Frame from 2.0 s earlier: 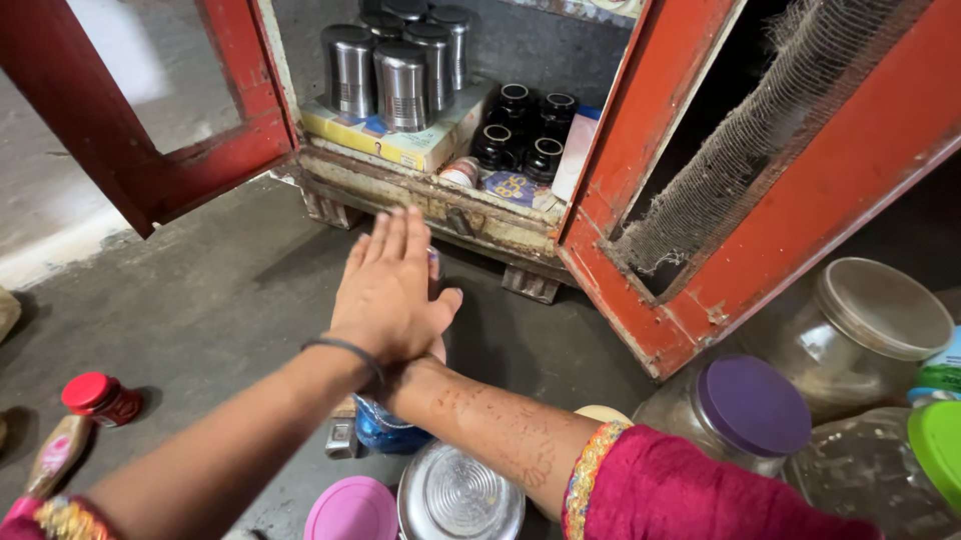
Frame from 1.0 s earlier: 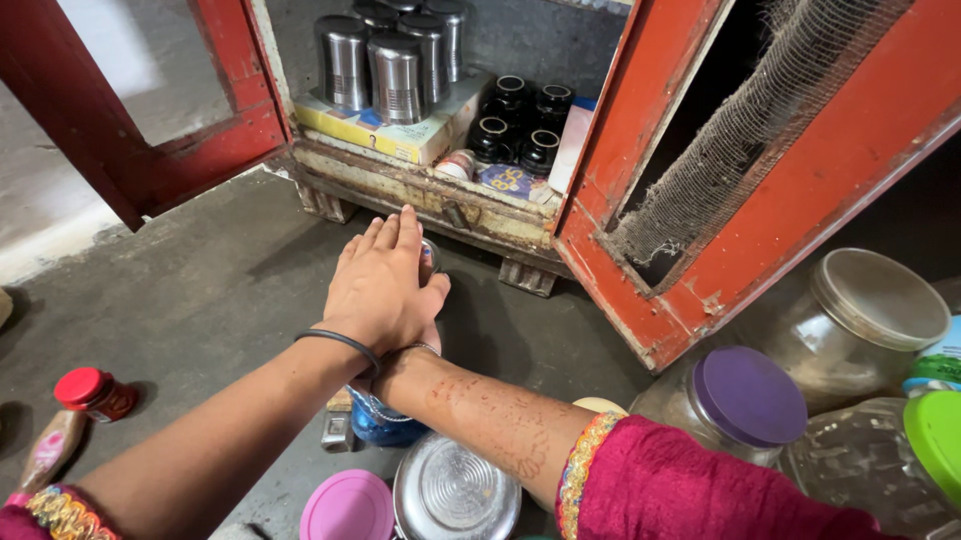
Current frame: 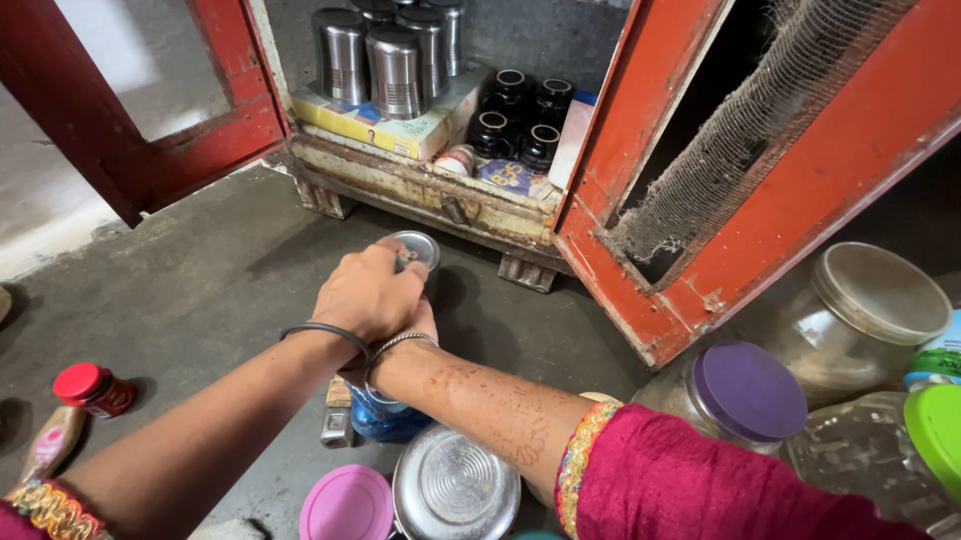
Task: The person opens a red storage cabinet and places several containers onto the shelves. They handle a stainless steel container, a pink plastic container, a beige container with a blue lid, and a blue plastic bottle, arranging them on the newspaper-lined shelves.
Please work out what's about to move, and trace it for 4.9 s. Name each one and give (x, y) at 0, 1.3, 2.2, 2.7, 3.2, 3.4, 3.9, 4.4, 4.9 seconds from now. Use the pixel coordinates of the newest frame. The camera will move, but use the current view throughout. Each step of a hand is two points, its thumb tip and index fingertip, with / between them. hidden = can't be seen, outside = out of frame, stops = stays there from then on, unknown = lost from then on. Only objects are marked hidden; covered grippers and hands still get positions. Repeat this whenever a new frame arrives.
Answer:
stainless steel canister with lid: (411, 262) (400, 274) (400, 274) (368, 266) (236, 145) (169, 12) outside hidden hidden
left hand: (419, 262)/(396, 248) (328, 350)/(300, 315) (403, 319)/(365, 259) (385, 292)/(341, 266) (277, 189)/(213, 140) (239, 88)/(137, 19) outside unknown
right hand: (359, 370)/(358, 326) (405, 269)/(414, 233) (415, 246)/(422, 263) (398, 226)/(399, 249) (295, 103)/(305, 127) outside/(276, 9) outside outside outside

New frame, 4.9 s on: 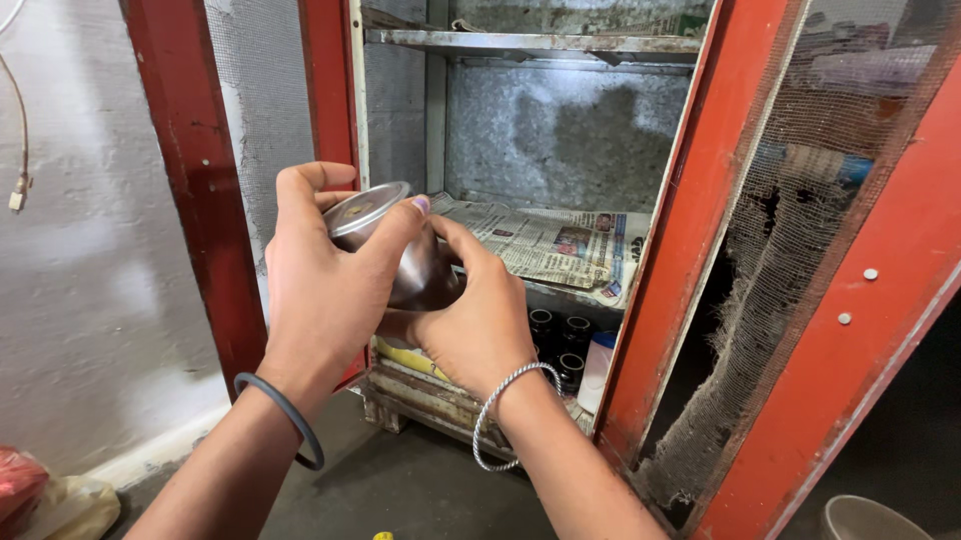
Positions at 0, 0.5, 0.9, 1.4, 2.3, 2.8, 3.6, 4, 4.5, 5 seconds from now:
stainless steel canister with lid: (393, 252) (402, 251) (401, 255) (401, 259) (411, 253) (418, 256) (429, 250) (434, 238) (417, 227) (386, 200)
left hand: (418, 206)/(348, 176) (424, 212)/(361, 170) (428, 216)/(367, 167) (430, 222)/(369, 168) (421, 200)/(366, 159) (411, 213)/(366, 175) (398, 222)/(361, 186) (382, 215)/(359, 193) (263, 155)/(354, 186) (221, 123)/(321, 163)
right hand: (373, 327)/(421, 226) (383, 326)/(427, 232) (381, 328)/(426, 229) (381, 328)/(427, 227) (392, 299)/(425, 236) (397, 295)/(427, 247) (406, 284)/(428, 245) (411, 271)/(432, 239) (391, 264)/(429, 223) (350, 228)/(384, 200)

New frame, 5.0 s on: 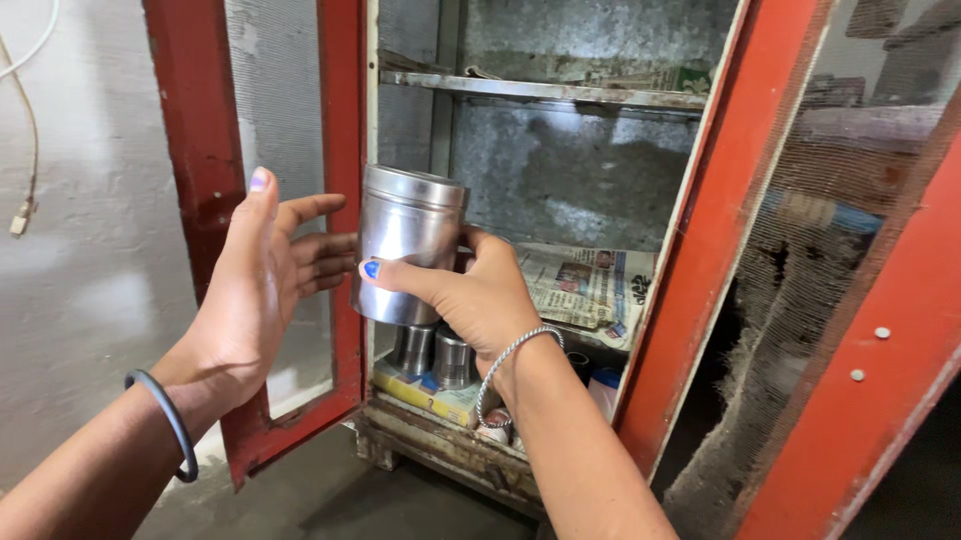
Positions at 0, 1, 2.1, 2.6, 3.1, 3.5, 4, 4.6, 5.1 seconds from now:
stainless steel canister with lid: (408, 245) (378, 130) outside outside (457, 22) (459, 30) (455, 30) (460, 41) (462, 38)
left hand: (257, 173)/(341, 202) (401, 204)/(378, 144) outside (474, 18)/outside (475, 52)/(439, 39) (473, 60)/(441, 48) (469, 57)/(437, 45) (442, 45)/(435, 38) (446, 47)/(443, 39)
right hand: (375, 274)/(404, 242) (362, 149)/(385, 139) outside (484, 10)/(481, 7) (489, 39)/(487, 22) (484, 47)/(486, 32) (477, 52)/(474, 48) (483, 69)/(477, 58) (482, 69)/(478, 56)

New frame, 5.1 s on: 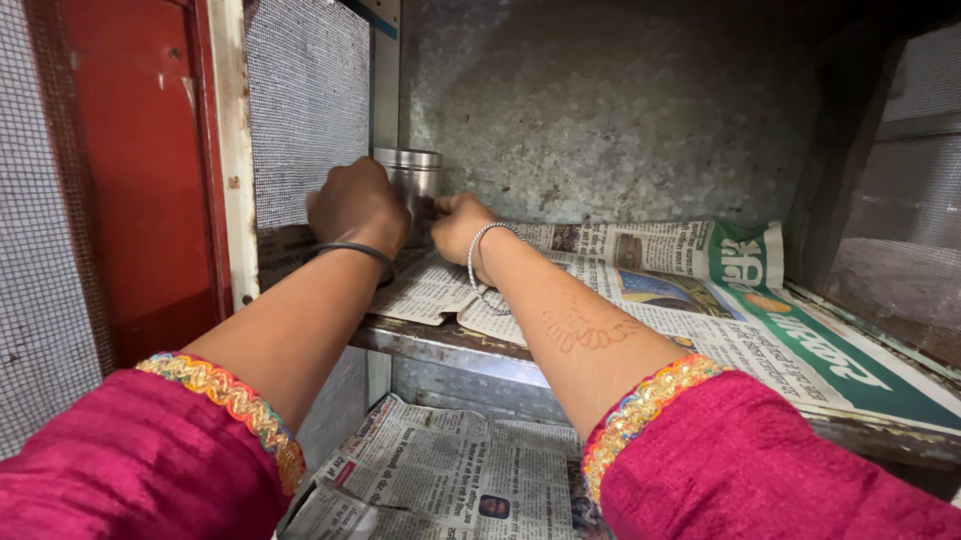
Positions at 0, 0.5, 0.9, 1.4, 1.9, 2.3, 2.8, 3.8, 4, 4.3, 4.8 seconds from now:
left hand: (386, 213)/(379, 200) (396, 239)/(380, 210) (419, 220)/(406, 207) (427, 226)/(432, 205) (434, 227)/(424, 211) (425, 225)/(402, 210) (427, 226)/(401, 212) (428, 230)/(408, 223) (423, 226)/(405, 215) (398, 205)/(394, 195) (343, 168)/(331, 106)
right hand: (440, 230)/(431, 206) (442, 233)/(428, 207) (439, 235)/(434, 202) (434, 249)/(442, 210) (432, 251)/(441, 202) (429, 250)/(439, 215) (430, 254)/(440, 216) (434, 255)/(435, 216) (433, 255)/(436, 223) (431, 253)/(429, 221) (391, 199)/(386, 163)

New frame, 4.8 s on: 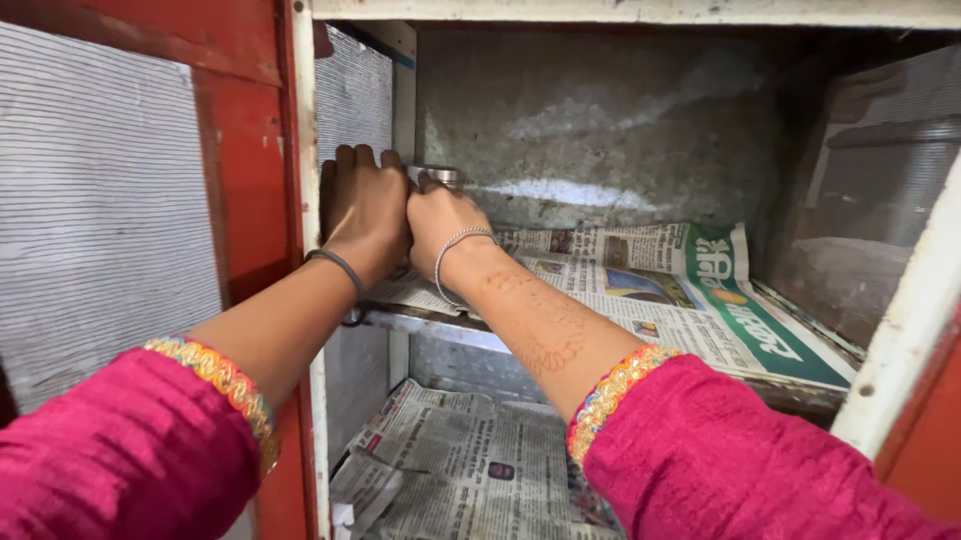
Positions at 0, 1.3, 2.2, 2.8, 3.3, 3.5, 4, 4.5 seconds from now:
left hand: (395, 219)/(386, 177) (399, 478)/(408, 407) outside outside outside outside outside outside
right hand: (427, 239)/(422, 212) (405, 537)/(422, 441) outside outside outside outside outside outside

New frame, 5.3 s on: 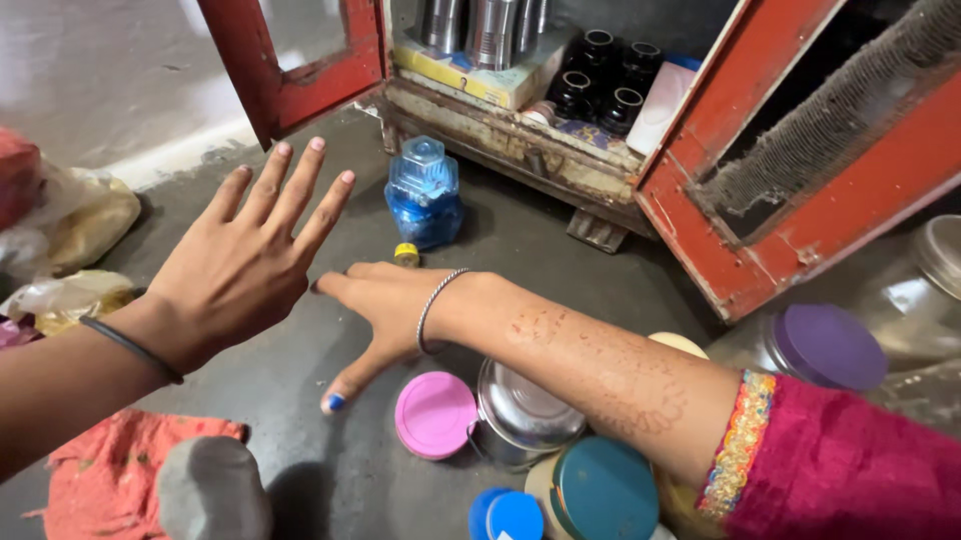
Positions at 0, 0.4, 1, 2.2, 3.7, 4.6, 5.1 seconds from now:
pink plastic container: (437, 415) (437, 415) (424, 424) (315, 230) (299, 245) stops
small jar with red lid: (217, 282) (217, 282) (217, 282) (217, 282) (198, 275) (254, 248) (254, 248)
beige bottle with pink cap: (182, 323) (182, 323) (182, 323) (182, 323) (182, 319) (241, 281) (259, 294)
left hand: (302, 268)/(347, 169) (322, 310)/(377, 220) (350, 338)/(387, 240) (316, 261)/(282, 222) (146, 314)/(141, 317) (209, 297)/(209, 286) (274, 312)/(273, 310)
right hand: (341, 409)/(328, 290) (431, 489)/(353, 380) (448, 454)/(398, 405) (288, 242)/(308, 164) (220, 344)/(184, 276) (251, 354)/(227, 276) (319, 367)/(325, 336)

